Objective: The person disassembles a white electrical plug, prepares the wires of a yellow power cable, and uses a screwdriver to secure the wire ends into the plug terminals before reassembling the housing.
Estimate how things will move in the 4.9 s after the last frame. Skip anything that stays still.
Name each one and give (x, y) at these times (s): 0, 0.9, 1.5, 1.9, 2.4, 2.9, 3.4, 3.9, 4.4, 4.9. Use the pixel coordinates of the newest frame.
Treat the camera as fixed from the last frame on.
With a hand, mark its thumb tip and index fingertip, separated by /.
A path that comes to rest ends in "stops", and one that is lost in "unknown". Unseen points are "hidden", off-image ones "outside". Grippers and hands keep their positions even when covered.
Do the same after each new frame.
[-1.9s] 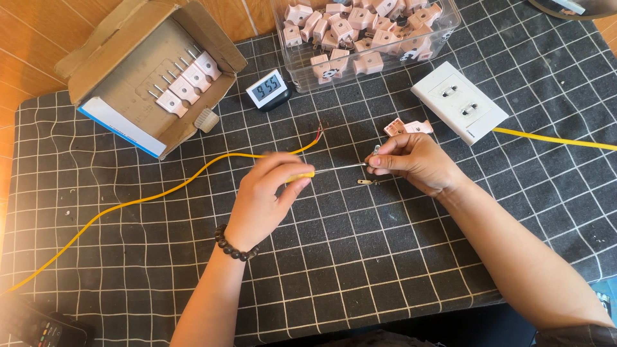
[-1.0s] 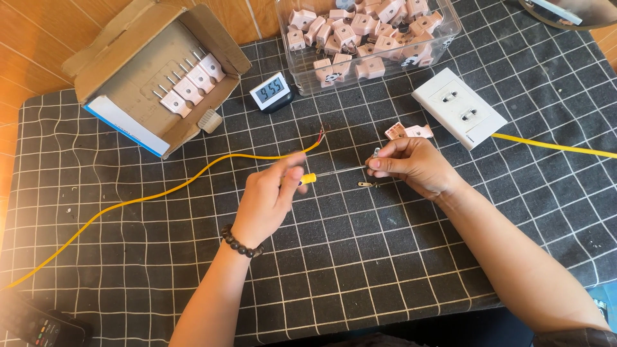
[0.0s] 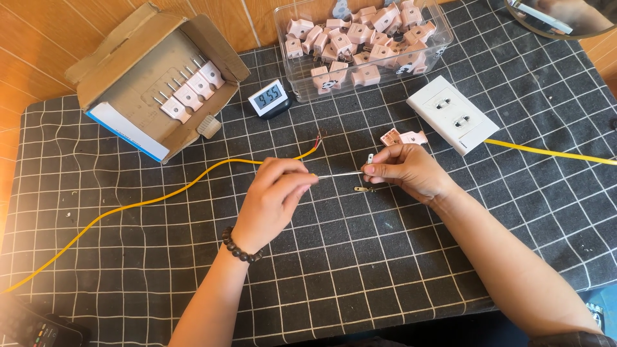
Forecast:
pink plug housing base: (414, 138) (414, 138) (407, 145) (349, 203) (350, 203) (359, 181) (377, 164) (360, 182) (359, 199) (396, 144)
metal plug prong: (368, 165) (342, 200) (341, 191) (342, 193) (345, 199) (357, 175) hidden hidden hidden hidden
metal plug prong: (364, 189) (364, 189) (364, 189) (364, 189) (364, 189) (364, 189) (364, 189) (349, 197) (348, 198) (371, 161)
left hand: (306, 182)/(315, 177) (329, 200)/(339, 199) (329, 193)/(334, 193) (327, 191)/(336, 190) (330, 195)/(337, 196) (334, 197)/(336, 179) (365, 237)/(364, 199) (338, 201)/(346, 195) (337, 197)/(342, 197) (328, 191)/(332, 181)
right hand: (367, 170)/(368, 164) (345, 201)/(338, 195) (394, 150)/(386, 132) (356, 195)/(332, 202) (348, 215)/(335, 211) (359, 176)/(347, 194) (367, 156)/(364, 157) (353, 173)/(348, 195) (350, 195)/(346, 212) (389, 141)/(388, 145)

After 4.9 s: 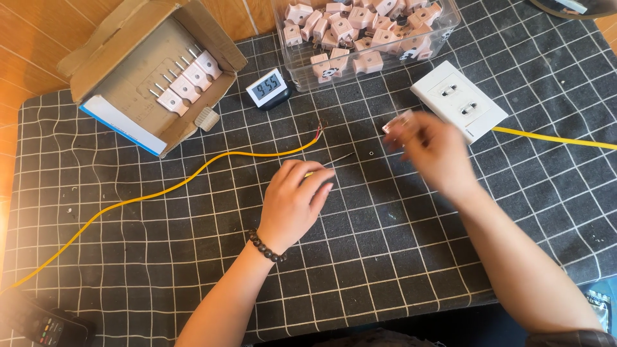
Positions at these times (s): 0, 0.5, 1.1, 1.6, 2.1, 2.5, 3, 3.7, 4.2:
pink plug housing base: (398, 133) (399, 128) (389, 140) (357, 175) stops
pink plug housing cover: (395, 125) (407, 132) (378, 145) (342, 176) (341, 178) (336, 174) (337, 172) (342, 176) (343, 176)
metal plug prong: hidden (388, 128) (383, 134) (348, 171) (348, 172) (348, 168) stops
metal plug prong: (372, 152) (391, 123) (390, 131) (357, 167) (356, 169) (356, 165) (352, 161) stops
left hand: (328, 182)/(332, 172) (319, 183)/(322, 176) (326, 183)/(327, 170) (337, 181)/(338, 169) (334, 183)/(337, 167) (328, 179)/(322, 158) (332, 180)/(320, 154) (343, 195)/(334, 167) (346, 196)/(332, 179)
right hand: (391, 130)/(389, 135) (393, 134)/(396, 131) (379, 144)/(378, 145) (348, 179)/(342, 176) (348, 183)/(342, 177) (347, 179)/(340, 173) (344, 175)/(337, 172) (351, 169)/(337, 173) (353, 168)/(338, 175)

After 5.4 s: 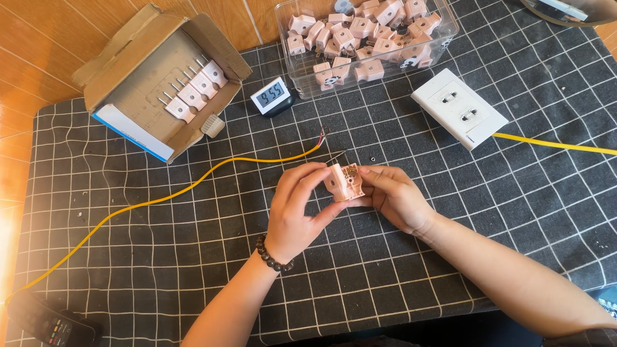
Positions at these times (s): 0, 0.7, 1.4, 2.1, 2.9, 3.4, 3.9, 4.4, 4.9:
yellow-handled screwdriver: (324, 163) (324, 163) (313, 174) stops
pink plug housing base: (353, 182) (347, 187) (356, 178) (371, 160) (361, 162) (342, 187) (342, 185) (344, 186) (346, 181)
pink plug housing cover: (336, 182) (343, 192) (355, 177) (371, 161) (361, 163) (342, 188) (342, 186) (344, 187) (346, 182)
metal plug prong: hidden hidden (344, 177) (363, 149) (356, 147) (331, 171) (331, 170) (333, 170) (335, 164)
metal plug prong: hidden hidden (347, 172) (373, 146) (368, 146) (341, 166) (341, 166) (343, 166) (345, 159)
left hand: (346, 199)/(329, 170) (351, 202)/(346, 176) (311, 189)/(318, 177) (340, 209)/(354, 195) (336, 200)/(337, 197) (325, 186)/(316, 173) (337, 192)/(328, 170) (338, 195)/(332, 170) (331, 190)/(328, 167)
right hand: (357, 167)/(340, 179) (347, 182)/(330, 175) (355, 185)/(355, 162) (369, 161)/(359, 159) (360, 169)/(357, 158) (344, 199)/(339, 165) (344, 198)/(339, 168) (345, 199)/(340, 177) (348, 191)/(341, 173)

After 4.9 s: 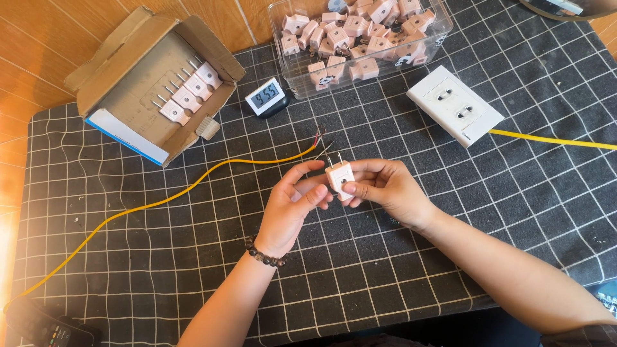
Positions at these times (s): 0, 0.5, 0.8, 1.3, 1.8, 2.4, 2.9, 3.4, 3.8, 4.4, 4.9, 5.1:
yellow-handled screwdriver: (312, 160) (312, 160) (302, 172) (306, 160) (325, 179) (325, 176) (330, 178) (325, 175) stops
pink plug housing base: (341, 179) (340, 181) (366, 153) (381, 130) (373, 135) (374, 141) (372, 143) (371, 143) (371, 143) (369, 147) (372, 145) (363, 151)
pink plug housing cover: (341, 180) (340, 183) (366, 154) (381, 131) (372, 137) (369, 143) (367, 145) (366, 145) (367, 145) (365, 149) (367, 147) (359, 154)
metal plug prong: (330, 162) (333, 169) (347, 148) (372, 112) (363, 119) (359, 125) (357, 127) (357, 129) (357, 128) (355, 132) (358, 131) (350, 140)
metal plug prong: (340, 157) (344, 168) (358, 147) (383, 110) (373, 117) (365, 124) (363, 126) (362, 127) (363, 126) (360, 130) (363, 129) (354, 137)
left hand: (326, 189)/(323, 166) (333, 192)/(320, 163) (301, 182)/(297, 157) (300, 171)/(297, 157) (321, 191)/(320, 176) (322, 188)/(320, 169) (328, 192)/(332, 179) (321, 186)/(315, 165) (318, 183)/(318, 167) (315, 182)/(320, 170) (310, 177)/(319, 167) (317, 184)/(328, 180)
right hand: (343, 190)/(337, 172) (340, 196)/(338, 181) (360, 162)/(359, 158) (375, 140)/(375, 132) (369, 150)/(372, 140) (365, 156)/(378, 143) (362, 157)/(376, 145) (361, 157)/(375, 145) (362, 157)/(376, 146) (361, 160)/(373, 149) (364, 159)/(377, 147) (358, 166)/(368, 157)

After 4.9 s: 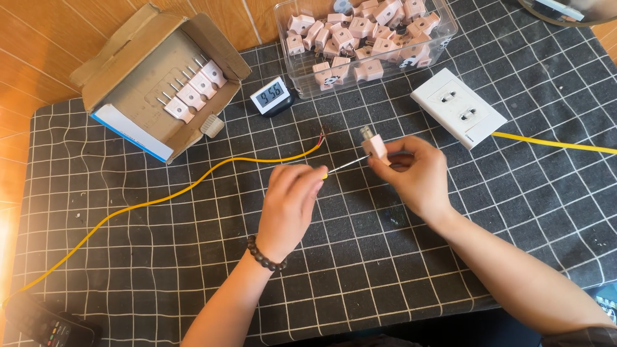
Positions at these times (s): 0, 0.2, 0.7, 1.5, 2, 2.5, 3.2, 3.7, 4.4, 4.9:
yellow-handled screwdriver: (327, 173) (327, 174) (329, 175) (320, 176) (339, 180) (339, 187) (332, 177) (329, 179) (322, 180) (312, 178)
pink plug housing base: (377, 147) (368, 153) (373, 151) (380, 142) (387, 132) (384, 137) (372, 155) (372, 156) (356, 165) (227, 114)
pink plug housing cover: (372, 149) (364, 156) (369, 154) (376, 144) (387, 133) (380, 140) (368, 158) (367, 158) (356, 167) (227, 115)
metal plug prong: (363, 133) (354, 142) (358, 140) (367, 126) (378, 114) (371, 122) (356, 143) (357, 141) hidden hidden
metal plug prong: (368, 131) (359, 139) (363, 138) (374, 124) (391, 111) (382, 120) (361, 140) (360, 139) hidden hidden
left hand: (315, 179)/(325, 169) (322, 186)/(333, 181) (318, 185)/(332, 177) (311, 180)/(318, 167) (333, 196)/(346, 184) (322, 190)/(351, 201) (321, 189)/(335, 179) (320, 190)/(331, 178) (328, 190)/(327, 164) (225, 127)/(217, 117)
right hand: (369, 161)/(382, 150) (362, 168)/(372, 159) (366, 163)/(379, 155) (370, 159)/(382, 148) (380, 145)/(385, 136) (373, 154)/(383, 140) (369, 169)/(380, 158) (366, 169)/(379, 156) (351, 182)/(361, 163) (333, 191)/(326, 175)

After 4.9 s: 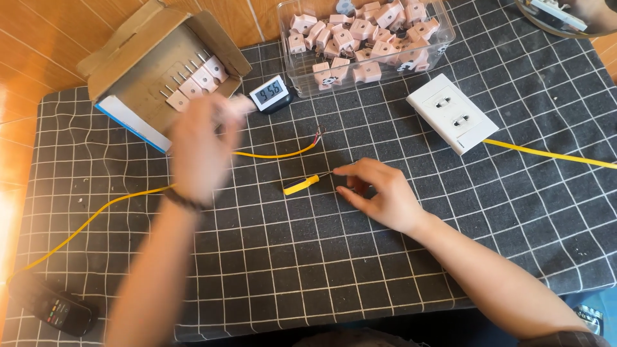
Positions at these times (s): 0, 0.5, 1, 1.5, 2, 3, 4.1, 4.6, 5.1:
pink plug housing base: (237, 107) (213, 109) (192, 110) (174, 111) stops
pink plug housing cover: (237, 108) (213, 109) (192, 110) (174, 110) stops
pink two-pin plug: (322, 73) (322, 73) (322, 73) (322, 73) (339, 90) (370, 121) (388, 140) (376, 150) (387, 147)
left hand: (236, 119)/(228, 109) (163, 93)/(162, 97) (160, 93)/(145, 84) (283, 43)/(290, 53) (320, 63)/(322, 46) (352, 132)/(344, 103) (316, 182)/(315, 167) (316, 185)/(315, 168) (317, 191)/(320, 179)
right hand: (340, 190)/(335, 172) (337, 191)/(333, 187) (335, 193)/(331, 186) (349, 175)/(335, 146) (352, 181)/(340, 150) (363, 159)/(358, 127) (398, 128)/(377, 136) (375, 142)/(360, 141) (398, 143)/(380, 149)

